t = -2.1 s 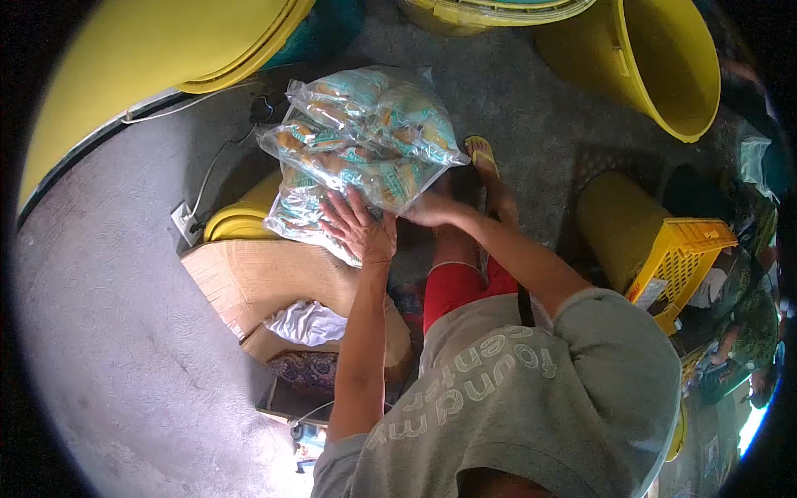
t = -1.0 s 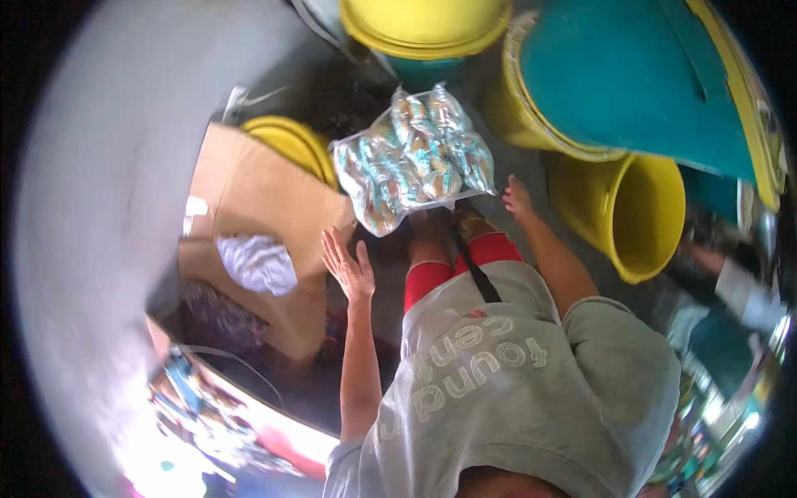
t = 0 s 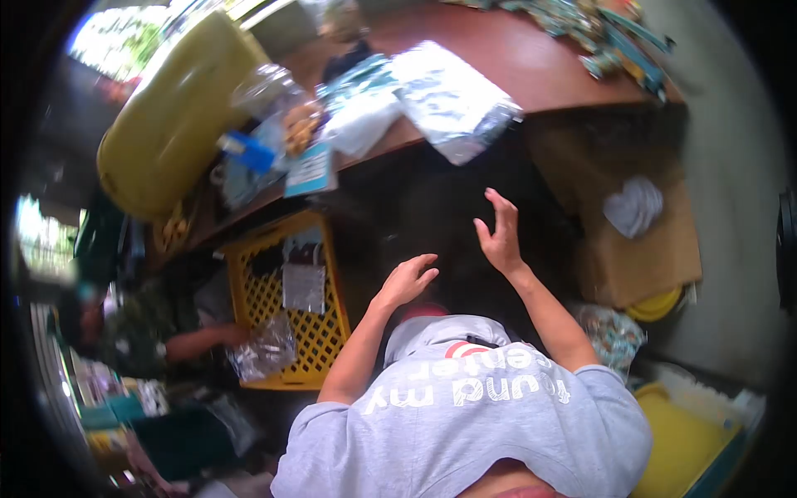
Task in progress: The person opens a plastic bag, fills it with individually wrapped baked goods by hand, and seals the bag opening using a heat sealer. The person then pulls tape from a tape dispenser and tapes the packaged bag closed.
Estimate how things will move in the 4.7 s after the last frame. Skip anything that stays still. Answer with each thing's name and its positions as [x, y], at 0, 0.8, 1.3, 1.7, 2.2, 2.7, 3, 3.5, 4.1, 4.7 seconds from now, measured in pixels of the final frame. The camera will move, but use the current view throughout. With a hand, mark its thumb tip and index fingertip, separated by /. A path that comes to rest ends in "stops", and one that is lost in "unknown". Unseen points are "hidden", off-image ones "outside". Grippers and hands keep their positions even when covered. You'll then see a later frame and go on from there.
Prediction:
strip of clear tape: hidden hidden [250, 169] [313, 210] [296, 215] [312, 211] [319, 212] [324, 218] stops
left hand: [436, 272]/[432, 257] [290, 263]/[290, 251] [253, 173]/[263, 164] [238, 168]/[263, 158] [235, 162]/[261, 156] [251, 157]/[254, 159] [252, 161]/[255, 163] [242, 159]/[245, 160] [252, 167]/[252, 173] [241, 174]/[244, 176]
right hand: [483, 221]/[492, 193] [237, 148]/[252, 145] [280, 195]/[292, 199] [386, 295]/[389, 296] [377, 327]/[386, 321] [405, 293]/[412, 294] [410, 288]/[415, 288] [422, 292]/[426, 296] [417, 285]/[422, 290] [427, 283]/[431, 287]

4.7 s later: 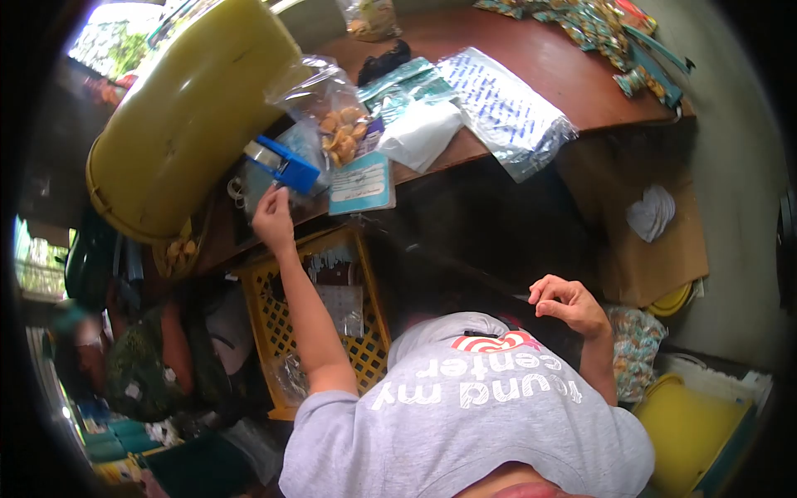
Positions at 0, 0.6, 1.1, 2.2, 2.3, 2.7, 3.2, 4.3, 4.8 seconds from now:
large clear plastic bag of wrapped baked goods: [635, 349] [635, 349] [635, 349] [635, 349] [635, 349] [635, 349] [647, 374] [632, 368] [616, 360]
strip of clear tape: [408, 247] [613, 257] [668, 375] [656, 396] [682, 405] [643, 390] [610, 368] hidden hidden
left hand: [281, 188]/[282, 190] [601, 100]/[598, 96] [707, 299]/[704, 296] [651, 377]/[649, 374] [664, 375]/[663, 374] [619, 368]/[623, 379] [625, 371]/[626, 373] [658, 351]/[657, 347] [643, 333]/[637, 328]
right hand: [538, 310]/[540, 313] [593, 363]/[586, 366] [633, 445]/[628, 445] [680, 412]/[681, 409] [680, 412]/[681, 408] [663, 404]/[662, 399] [582, 363]/[577, 358] [597, 415]/[592, 407] [588, 397]/[584, 384]

